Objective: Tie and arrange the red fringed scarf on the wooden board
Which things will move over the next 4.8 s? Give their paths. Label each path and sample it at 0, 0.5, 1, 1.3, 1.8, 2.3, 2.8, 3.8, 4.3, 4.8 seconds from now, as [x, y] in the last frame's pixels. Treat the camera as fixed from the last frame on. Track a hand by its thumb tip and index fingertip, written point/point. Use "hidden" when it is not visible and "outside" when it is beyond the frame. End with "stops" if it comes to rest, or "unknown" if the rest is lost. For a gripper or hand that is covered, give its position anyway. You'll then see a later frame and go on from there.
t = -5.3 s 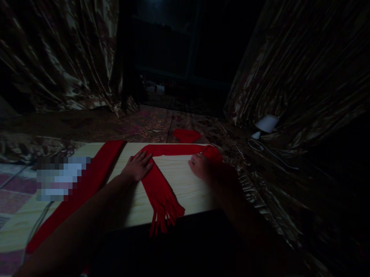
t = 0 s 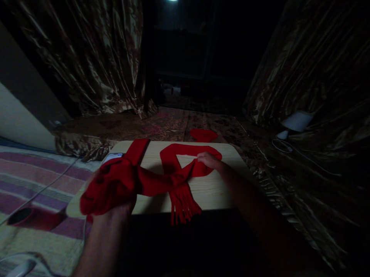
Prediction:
red fringed scarf: [169, 180] [172, 175] [171, 169] [179, 167] [196, 173] [192, 174] [193, 173] [191, 170] [195, 163] [194, 176]
right hand: [196, 161]/[197, 165] [190, 169]/[189, 165] [161, 194]/[160, 171] [175, 160]/[173, 161] [200, 153]/[199, 153] [198, 183]/[197, 168] [203, 173]/[200, 166] [207, 170]/[203, 160] [188, 159]/[184, 156] [164, 185]/[155, 170]

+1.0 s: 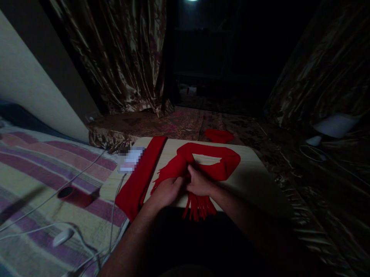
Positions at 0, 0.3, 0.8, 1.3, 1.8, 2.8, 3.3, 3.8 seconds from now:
red fringed scarf: [190, 166] [198, 165] [214, 173] [208, 174] [210, 173] [208, 169] [215, 163] [212, 176]
left hand: [182, 177]/[183, 190] [176, 174]/[181, 174] [196, 220]/[206, 194] [202, 209]/[204, 197] [196, 215]/[207, 192] [192, 168]/[190, 166] [190, 142]/[189, 142] [212, 160]/[211, 155]
right hand: [179, 189]/[178, 168] [194, 158]/[192, 159] [219, 153]/[217, 153] [214, 183]/[213, 168] [220, 175]/[216, 167] [224, 171]/[220, 161] [209, 158]/[204, 155] [182, 182]/[173, 166]

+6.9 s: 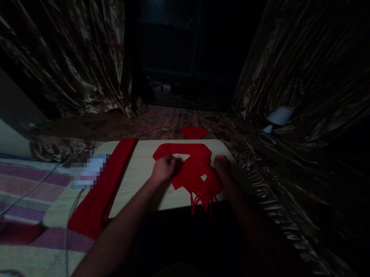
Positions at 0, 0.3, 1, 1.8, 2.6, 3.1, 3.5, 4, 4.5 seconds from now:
red fringed scarf: [191, 169] [190, 169] [191, 165] [189, 164] [188, 167] [188, 170] [187, 170] [190, 167] [192, 162]
left hand: [177, 160]/[177, 162] [179, 175]/[179, 165] [175, 176]/[175, 167] [170, 168]/[170, 170] [179, 174]/[180, 164] [179, 172]/[180, 165] [178, 171]/[179, 166] [177, 167]/[176, 167] [182, 170]/[183, 162]
right hand: [214, 158]/[213, 156] [196, 168]/[197, 153] unknown

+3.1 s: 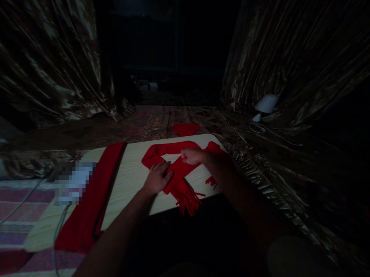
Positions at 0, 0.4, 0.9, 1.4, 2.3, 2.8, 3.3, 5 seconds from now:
red fringed scarf: [182, 168] [181, 169] [183, 165] [185, 159] [184, 165] [183, 164] [184, 163] [178, 165]
left hand: [172, 172]/[173, 164] [171, 171]/[173, 166] [169, 166]/[169, 167] [175, 169]/[176, 161] [179, 171]/[176, 161] [179, 171]/[176, 161] [179, 172]/[176, 161] [146, 148]/[143, 145]
right hand: [184, 161]/[183, 160] [184, 157]/[183, 157] [173, 206]/[168, 199] [179, 171]/[177, 173] [192, 151]/[187, 151] [188, 151]/[188, 152] [191, 148]/[189, 149] unknown

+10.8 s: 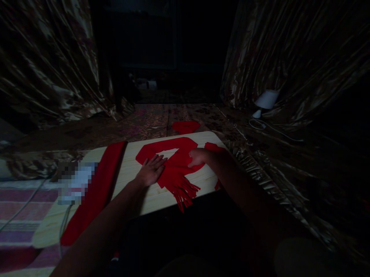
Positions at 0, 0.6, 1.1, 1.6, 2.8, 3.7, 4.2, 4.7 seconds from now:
red fringed scarf: [178, 163] [177, 165] [180, 163] [180, 162] [183, 161] [183, 152] stops
left hand: [163, 166]/[166, 158] [166, 168]/[167, 158] [166, 184]/[174, 174] [171, 187]/[174, 174] [173, 173]/[173, 173] [175, 152]/[174, 152] [182, 163]/[184, 157] [183, 165]/[183, 157]

